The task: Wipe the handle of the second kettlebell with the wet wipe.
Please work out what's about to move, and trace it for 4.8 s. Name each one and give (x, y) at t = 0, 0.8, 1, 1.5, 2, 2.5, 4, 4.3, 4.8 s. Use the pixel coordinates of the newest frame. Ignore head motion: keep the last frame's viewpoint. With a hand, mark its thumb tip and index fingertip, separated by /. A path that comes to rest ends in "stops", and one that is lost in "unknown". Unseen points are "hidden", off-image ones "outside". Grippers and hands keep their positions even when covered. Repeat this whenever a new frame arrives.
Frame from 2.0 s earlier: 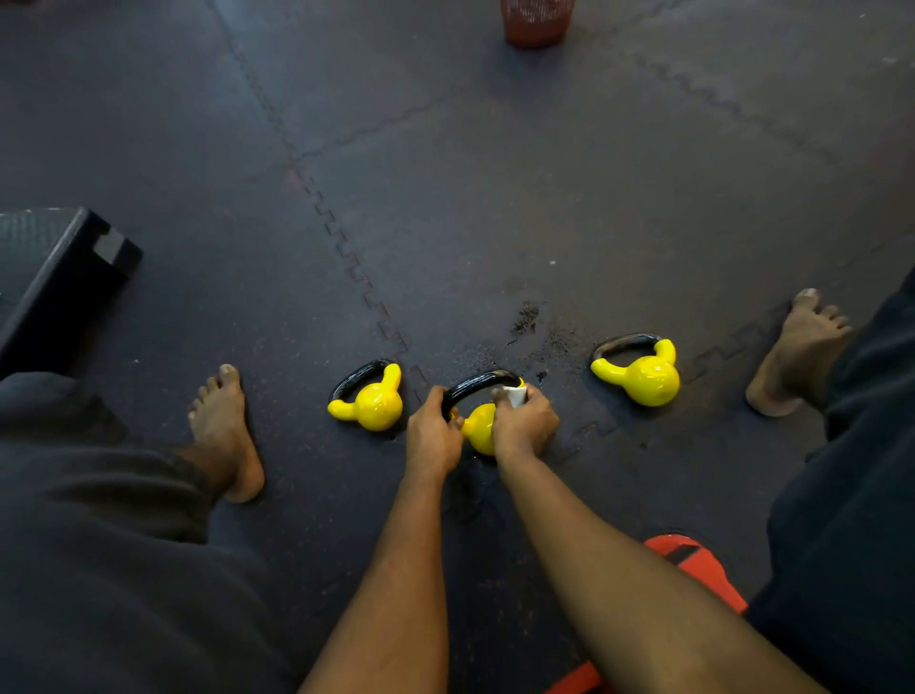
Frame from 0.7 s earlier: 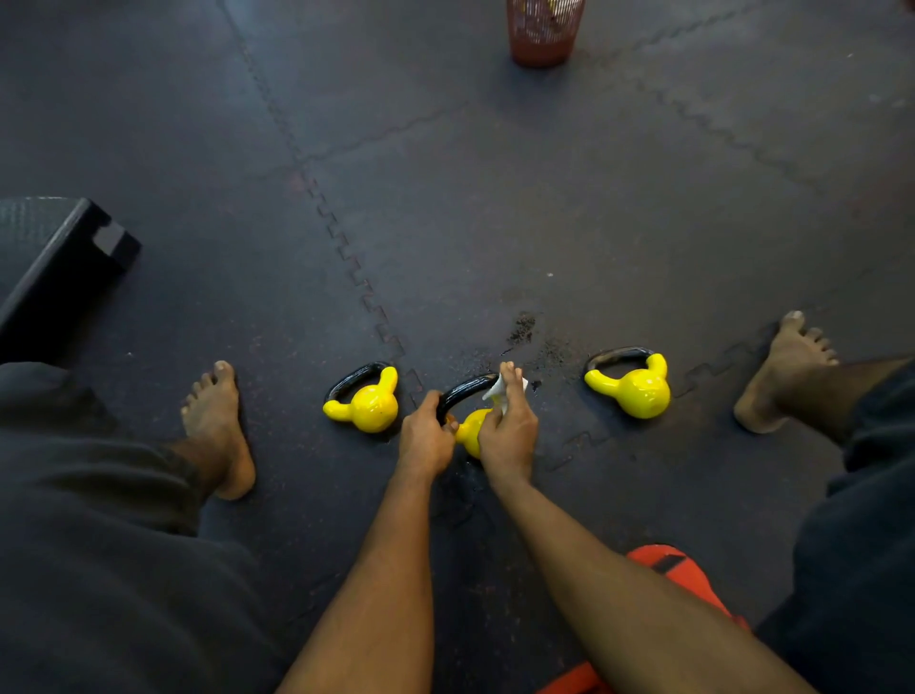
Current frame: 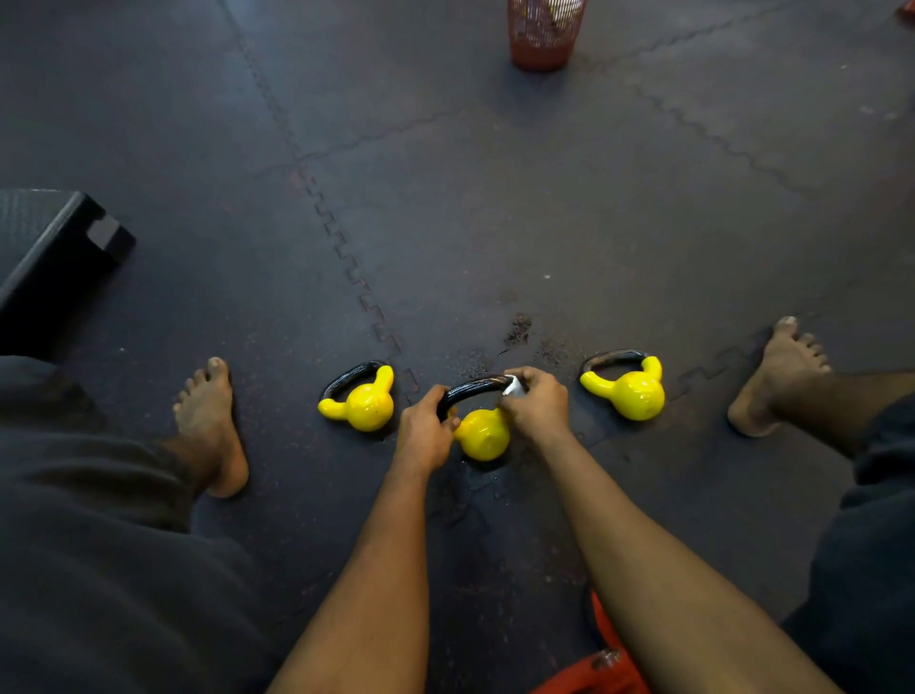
white wet wipe: (513, 386) (507, 384) (507, 387) (516, 396) (513, 397) (501, 391) (516, 400) (515, 399) (518, 410)
right hand: (504, 399)/(504, 376) (496, 394)/(506, 385) (502, 403)/(502, 388) (517, 399)/(511, 394) (512, 410)/(507, 401) (508, 398)/(492, 383) (522, 403)/(518, 382) (519, 403)/(514, 384) (510, 429)/(497, 412)

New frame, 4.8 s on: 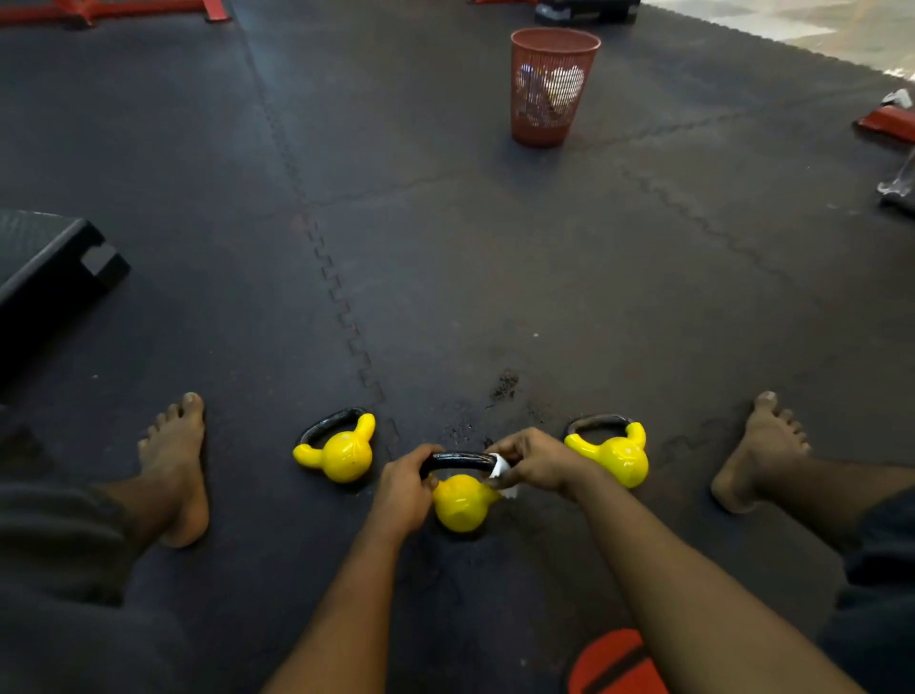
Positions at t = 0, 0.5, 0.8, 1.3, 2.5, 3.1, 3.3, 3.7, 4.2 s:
yellow kettlebell with black handle: (462, 494) (461, 491) (458, 489) (453, 491) (450, 508) (445, 509) (458, 508) (451, 500) (446, 500)
white wet wipe: (500, 471) (493, 481) (483, 457) (463, 449) (503, 470) (482, 477) (489, 477) (473, 473) (470, 468)
left hand: (430, 484)/(442, 454) (440, 452)/(443, 441) (439, 442)/(430, 452) (427, 449)/(421, 452) (455, 472)/(459, 448) (457, 470)/(455, 468) (468, 468)/(471, 467) (445, 451)/(453, 444) (436, 454)/(447, 440)
right hand: (491, 490)/(479, 471) (480, 489)/(479, 470) (477, 458)/(481, 439) (456, 452)/(456, 450) (498, 453)/(494, 463) (487, 490)/(472, 474) (488, 498)/(471, 476) (467, 485)/(469, 466) (465, 466)/(469, 466)

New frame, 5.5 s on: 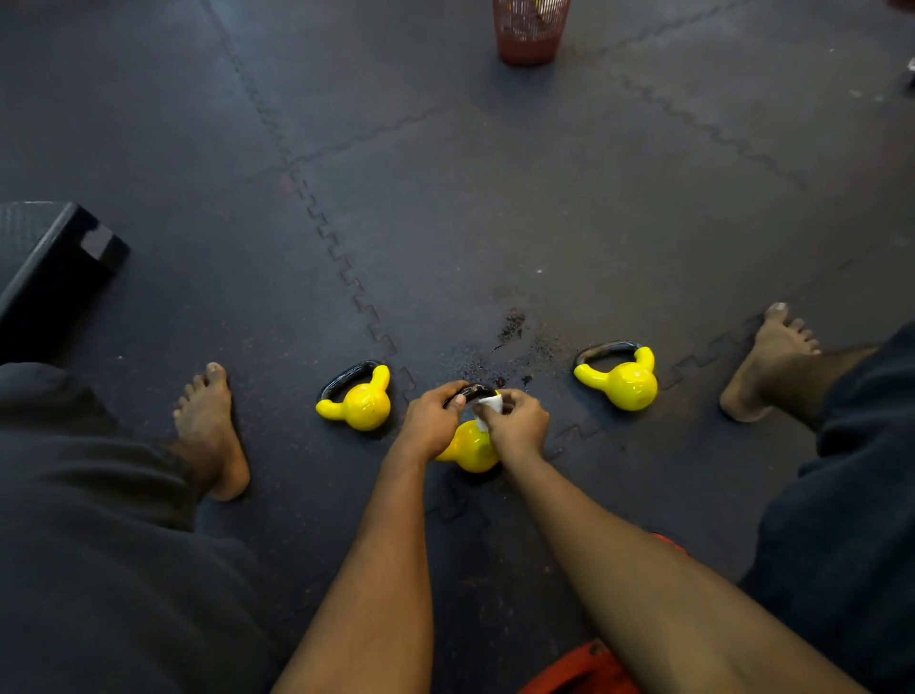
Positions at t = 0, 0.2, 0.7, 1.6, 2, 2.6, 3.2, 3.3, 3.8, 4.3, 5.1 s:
white wet wipe: (489, 406) (487, 414) (496, 428) (495, 403) (500, 398) (488, 403) (488, 412) (487, 415) (485, 388) (520, 424) (511, 410)
left hand: (459, 397)/(464, 385) (452, 401)/(461, 387) (454, 405)/(471, 393) (469, 395)/(474, 385) (457, 396)/(462, 384) (454, 396)/(459, 384) (459, 394)/(463, 382) (456, 394)/(460, 382) (449, 402)/(460, 388) (472, 410)/(470, 415) (464, 401)/(462, 412)
right hand: (476, 407)/(490, 402) (475, 419)/(480, 403) (488, 433)/(475, 412) (485, 407)/(492, 393) (488, 395)/(487, 387) (491, 406)/(485, 399) (490, 434)/(482, 403) (490, 437)/(480, 411) (495, 405)/(480, 400) (517, 417)/(502, 417) (509, 387)/(506, 392)

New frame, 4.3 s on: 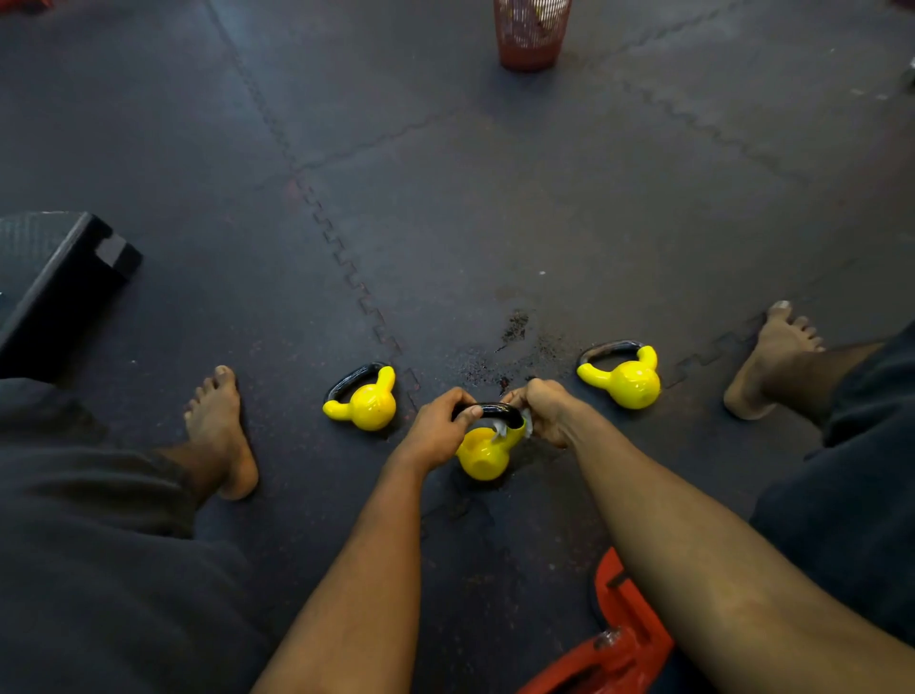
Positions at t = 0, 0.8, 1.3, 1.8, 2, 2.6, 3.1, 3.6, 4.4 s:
white wet wipe: (523, 422) (515, 409) (499, 394) (499, 402) (507, 403) (517, 404) (504, 398) (506, 401) hidden
left hand: (476, 408)/(474, 413) (468, 400)/(466, 411) (466, 396)/(466, 407) (457, 398)/(466, 403) (463, 400)/(474, 400) (468, 400)/(478, 401) (454, 407)/(468, 406) stops
right hand: (520, 415)/(505, 416) (512, 386)/(510, 391) (498, 386)/(492, 388) (490, 412)/(494, 397) (507, 412)/(511, 407) (509, 413)/(511, 401) (501, 412)/(498, 396) (509, 408)/(506, 399) (502, 388)/(500, 410)

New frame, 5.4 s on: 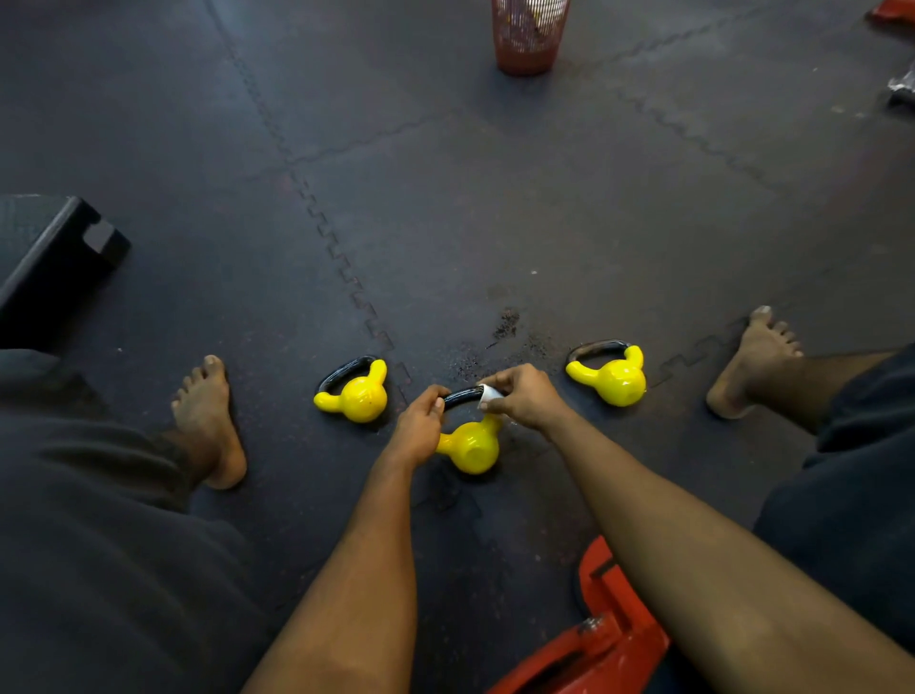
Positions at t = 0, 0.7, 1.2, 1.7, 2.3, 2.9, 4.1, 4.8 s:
white wet wipe: (490, 395) (505, 398) (515, 412) (504, 403) (496, 399) (512, 412) (496, 408) (514, 399)
left hand: (440, 402)/(452, 399) (452, 399)/(465, 392) (452, 400)/(464, 395) (455, 398)/(469, 394) (458, 398)/(471, 395) (463, 401)/(478, 399) (462, 402)/(478, 398) (457, 401)/(471, 397)
right hand: (483, 411)/(483, 390) (494, 415)/(502, 398) (503, 423)/(505, 401) (499, 413)/(492, 393) (497, 419)/(494, 395) (490, 401)/(496, 405) (505, 387)/(503, 398) (518, 395)/(511, 403)

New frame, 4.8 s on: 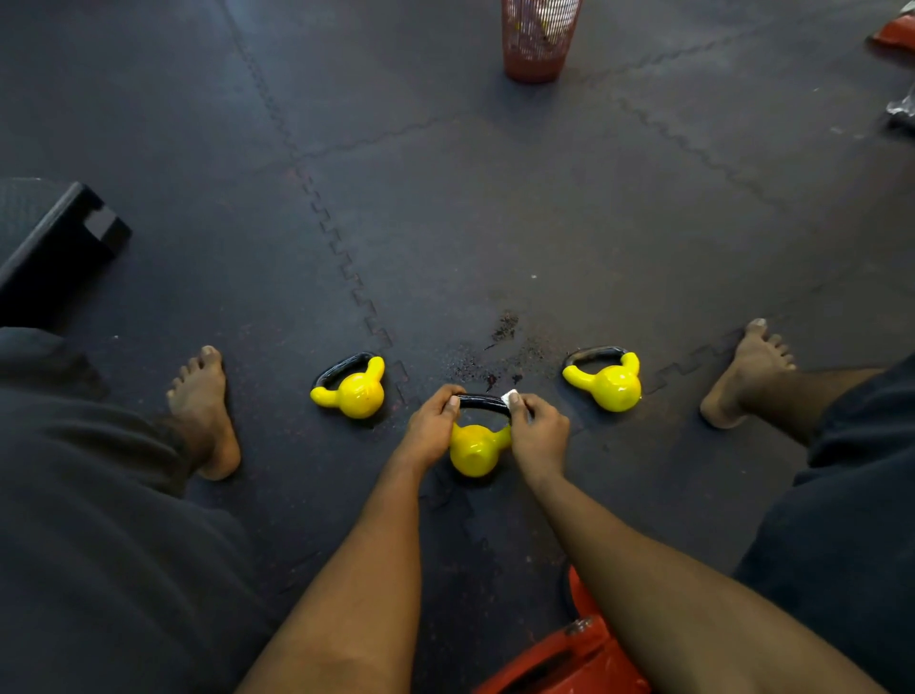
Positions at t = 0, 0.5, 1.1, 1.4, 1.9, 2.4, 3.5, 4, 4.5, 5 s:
yellow kettlebell with black handle: (476, 439) (473, 439) (474, 439) (472, 439) (476, 443) (475, 442) (473, 441) (474, 440) (458, 445) (447, 441)
white wet wipe: (510, 399) (496, 401) (501, 404) (488, 402) (490, 412) (487, 411) (488, 408) (502, 407) (482, 422) (485, 381)
left hand: (454, 399)/(468, 396) (454, 400)/(466, 394) (452, 400)/(464, 395) (456, 401)/(470, 398) (454, 405)/(467, 404) (456, 404)/(470, 404) (454, 399)/(468, 401) (442, 395)/(439, 403) (471, 412)/(452, 412) (454, 408)/(459, 400)
right hand: (515, 396)/(508, 403) (498, 413)/(502, 390) (501, 421)/(508, 395) (487, 418)/(490, 394) (478, 412)/(487, 409) (477, 420)/(486, 413) (476, 418)/(482, 408) (487, 402)/(489, 423) (465, 413)/(468, 420) (489, 382)/(478, 380)

